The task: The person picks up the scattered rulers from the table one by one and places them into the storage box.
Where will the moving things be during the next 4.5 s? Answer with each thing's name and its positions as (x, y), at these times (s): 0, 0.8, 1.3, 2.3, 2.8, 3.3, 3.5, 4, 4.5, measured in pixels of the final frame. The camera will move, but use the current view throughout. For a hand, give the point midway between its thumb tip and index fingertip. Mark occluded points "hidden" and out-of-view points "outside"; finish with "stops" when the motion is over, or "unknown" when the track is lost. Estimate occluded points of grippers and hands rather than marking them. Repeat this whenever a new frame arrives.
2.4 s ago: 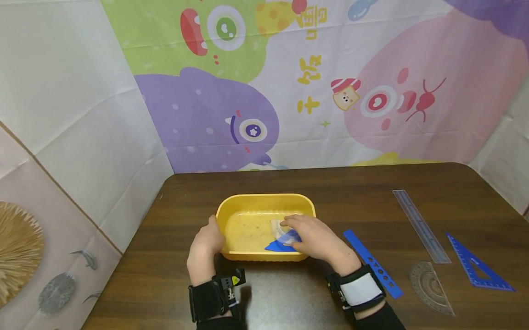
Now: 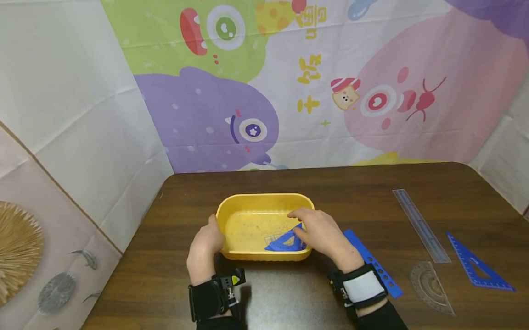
right hand: (287, 220) (303, 210) (321, 205) (350, 204) (360, 206) (371, 208) (376, 208) (392, 212) (401, 220)

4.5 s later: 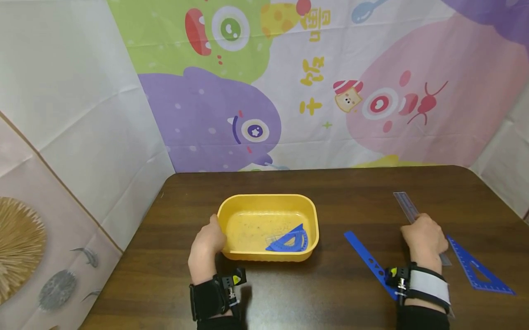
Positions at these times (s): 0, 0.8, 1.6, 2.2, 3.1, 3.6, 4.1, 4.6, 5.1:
clear straight ruler: (422, 228) (422, 228) (417, 227) (413, 221) (394, 197) (355, 191) (340, 190) (323, 199) (314, 209)
right hand: (402, 223) (409, 228) (409, 230) (405, 220) (390, 200) (363, 198) (350, 198) (336, 204) (327, 210)

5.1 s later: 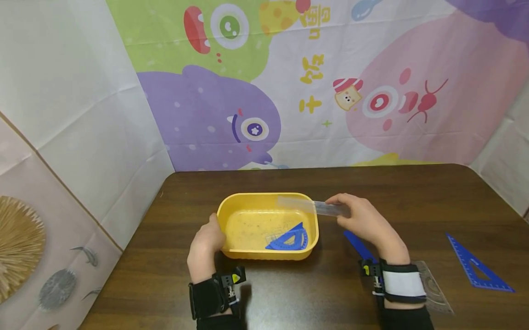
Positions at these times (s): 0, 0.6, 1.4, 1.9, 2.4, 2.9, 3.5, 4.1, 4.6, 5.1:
clear straight ruler: (313, 207) (302, 215) (291, 225) (287, 229) (280, 232) (276, 232) (273, 231) (268, 233) stops
right hand: (327, 208) (316, 213) (304, 219) (297, 225) (290, 228) (284, 230) (279, 231) (279, 232) (284, 224) (300, 213)

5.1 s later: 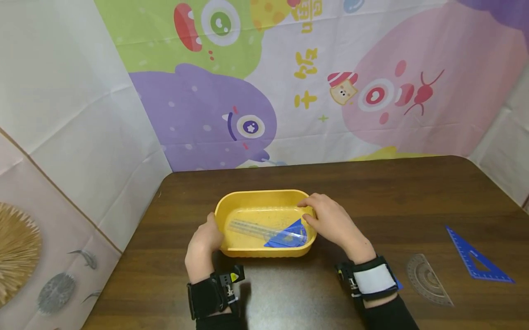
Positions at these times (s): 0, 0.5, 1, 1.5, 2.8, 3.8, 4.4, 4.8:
blue stencil ruler: (366, 254) (366, 254) (366, 254) (366, 254) (360, 252) hidden (344, 222) (345, 217)
right hand: (297, 210) (317, 205) (327, 212) (333, 221) (340, 231) (342, 221) (342, 221) (343, 215)

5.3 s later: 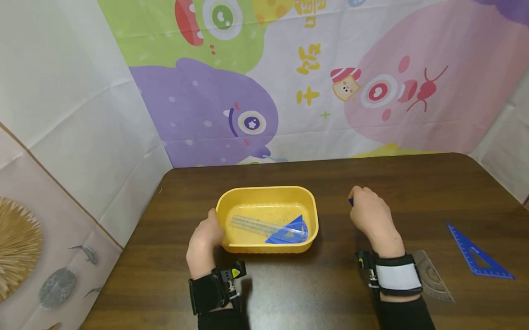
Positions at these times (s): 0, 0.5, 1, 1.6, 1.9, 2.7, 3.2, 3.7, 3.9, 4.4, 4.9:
blue stencil ruler: (352, 203) (358, 187) (347, 187) (340, 176) (336, 176) (319, 189) (317, 202) (316, 204) (316, 204) (311, 206) (296, 209)
right hand: (347, 199) (349, 182) (348, 177) (348, 175) (343, 176) (327, 182) (318, 188) (323, 187) (326, 188) (324, 193) (309, 200)

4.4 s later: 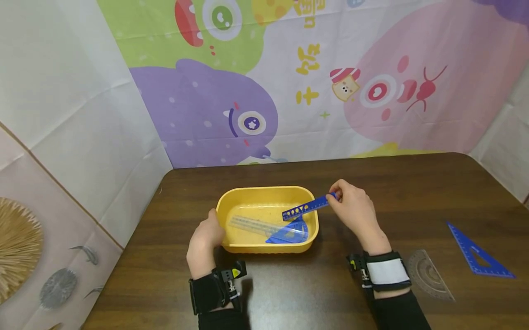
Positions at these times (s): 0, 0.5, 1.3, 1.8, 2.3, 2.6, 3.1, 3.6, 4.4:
blue stencil ruler: (311, 206) (296, 209) (287, 212) (287, 215) (284, 222) stops
right hand: (324, 193) (309, 200) (299, 209) (299, 212) (303, 208) (314, 203) (334, 199) (358, 198) (387, 202)

